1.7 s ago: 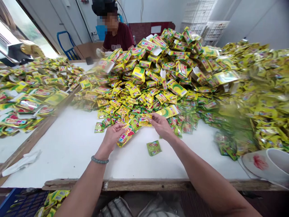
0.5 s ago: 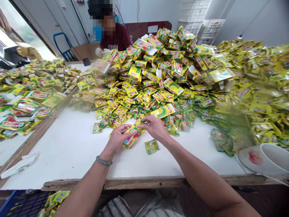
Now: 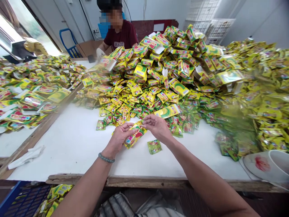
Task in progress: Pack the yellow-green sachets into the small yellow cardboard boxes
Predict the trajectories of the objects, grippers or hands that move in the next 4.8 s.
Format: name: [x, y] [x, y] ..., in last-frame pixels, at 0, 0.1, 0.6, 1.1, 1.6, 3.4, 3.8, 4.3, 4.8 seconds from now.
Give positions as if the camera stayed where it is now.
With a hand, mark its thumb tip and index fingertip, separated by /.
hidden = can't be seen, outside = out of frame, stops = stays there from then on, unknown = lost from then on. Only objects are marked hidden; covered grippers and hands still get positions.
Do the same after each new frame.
small yellow cardboard box: [133, 136] [134, 137] [132, 128] [134, 133] [134, 137] hidden hidden hidden hidden
small yellow cardboard box: [167, 112] [167, 112] [167, 112] [167, 112] [167, 112] [137, 130] [142, 121] [143, 125] hidden
bunch of yellow-green sachets: [154, 146] [154, 146] [154, 146] [154, 146] [154, 146] [154, 146] [154, 146] [152, 148] [146, 130]
left hand: [139, 130]/[135, 125] [140, 130]/[136, 125] [133, 122]/[127, 117] [139, 127]/[133, 121] [138, 128]/[129, 123] [135, 142]/[126, 120] [127, 137]/[128, 134] [139, 143]/[132, 137] [144, 130]/[142, 122]
right hand: [141, 125]/[144, 121] [140, 126]/[142, 122] [140, 123]/[141, 119] [139, 125]/[138, 122] [138, 126]/[138, 127] unknown

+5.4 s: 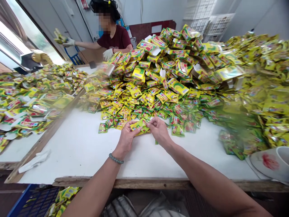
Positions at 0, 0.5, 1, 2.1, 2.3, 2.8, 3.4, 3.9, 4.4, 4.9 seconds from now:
small yellow cardboard box: hidden hidden [146, 127] [143, 135] [141, 135] [139, 134] [140, 136] [139, 135] [140, 139] [138, 137]
bunch of yellow-green sachets: [141, 127] [141, 128] [159, 114] [152, 119] [147, 123] [147, 122] [147, 125] hidden hidden hidden
left hand: [143, 127]/[136, 122] [143, 128]/[135, 123] [145, 130]/[141, 117] [146, 133]/[145, 127] [146, 133]/[144, 125] [145, 133]/[143, 125] [144, 132]/[143, 125] [143, 130]/[141, 124] [145, 135]/[142, 128] [143, 131]/[141, 125]
right hand: [144, 121]/[150, 124] [140, 125]/[145, 128] [156, 112]/[158, 112] [148, 118]/[149, 118] [146, 120]/[145, 120] [144, 123]/[149, 124] [143, 124]/[148, 125] [143, 124]/[147, 127] [148, 135]/[151, 135] [142, 128]/[143, 134]

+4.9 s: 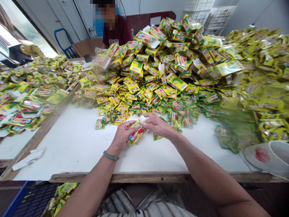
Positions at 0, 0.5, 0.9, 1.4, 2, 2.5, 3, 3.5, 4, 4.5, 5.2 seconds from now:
small yellow cardboard box: [136, 133] [134, 125] [135, 130] [135, 135] [134, 131] [132, 135] hidden hidden hidden hidden hidden
bunch of yellow-green sachets: hidden hidden hidden hidden hidden hidden hidden [147, 123] [139, 126] [139, 128] [147, 122]
left hand: [141, 127]/[139, 121] [132, 118]/[128, 113] [137, 123]/[132, 118] [139, 125]/[131, 120] [135, 121]/[129, 118] [135, 122]/[132, 116] [48, 182]/[50, 177] [122, 122]/[125, 118] [142, 128]/[138, 123] [144, 129]/[142, 126] [146, 97]/[146, 90]
right hand: [140, 124]/[141, 130] [139, 120]/[137, 118] [141, 121]/[140, 117] [138, 125]/[138, 125] [142, 121]/[136, 121] [149, 113]/[150, 119] [148, 126]/[144, 127] [143, 121]/[146, 116] [139, 123]/[143, 121] [140, 123]/[142, 121] [146, 122]/[148, 122]

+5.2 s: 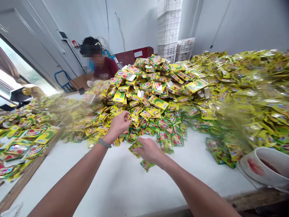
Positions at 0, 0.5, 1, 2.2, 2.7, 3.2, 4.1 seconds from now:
small yellow cardboard box: [143, 99] [143, 99] hidden [128, 157] [129, 159] [126, 157] [128, 157]
bunch of yellow-green sachets: [136, 148] [134, 152] [139, 132] [140, 141] [135, 144] [134, 141] [133, 143]
left hand: [131, 122]/[131, 116] [150, 99]/[144, 101] unknown
right hand: [135, 149]/[137, 148] [133, 152]/[134, 151] [137, 132]/[137, 131] [137, 139]/[138, 138] [135, 143]/[132, 136] [135, 141]/[135, 138] [132, 145]/[133, 144]

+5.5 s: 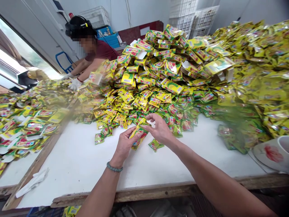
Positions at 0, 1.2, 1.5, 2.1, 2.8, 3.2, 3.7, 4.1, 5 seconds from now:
left hand: [143, 134]/[141, 127] [142, 134]/[140, 125] [142, 133]/[140, 125] [139, 133]/[137, 125] [138, 131]/[136, 125] [138, 130]/[138, 126] [135, 129]/[134, 126] [132, 125]/[128, 121] [139, 131]/[130, 126]
right hand: [142, 125]/[145, 121] [140, 127]/[144, 131] [142, 127]/[141, 129] [139, 130]/[140, 130] [137, 129]/[137, 129] [138, 130]/[137, 131] [139, 129]/[135, 122] [136, 128]/[136, 123] [138, 127]/[139, 132]

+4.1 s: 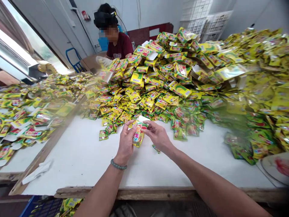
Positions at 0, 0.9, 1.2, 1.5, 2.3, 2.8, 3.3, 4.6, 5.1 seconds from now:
small yellow cardboard box: [140, 133] [141, 140] [142, 140] [142, 140] [142, 141] [139, 138] [138, 139] hidden hidden
small green sachet: [156, 148] [156, 148] [156, 148] [156, 148] [156, 148] [156, 148] [156, 148] [149, 140] [151, 131]
left hand: [138, 125]/[134, 121] [145, 131]/[136, 125] [146, 132]/[138, 126] [146, 132]/[138, 126] [144, 133]/[140, 127] [141, 129]/[135, 125] [141, 130]/[135, 125] [92, 156]/[86, 161] [129, 124]/[128, 121]
right hand: [142, 128]/[142, 123] [144, 127]/[145, 132] [144, 129]/[143, 130] [145, 129]/[145, 130] [147, 130]/[143, 132] [147, 129]/[142, 131] [145, 131]/[141, 133] [147, 142]/[151, 141] [147, 129]/[148, 131]

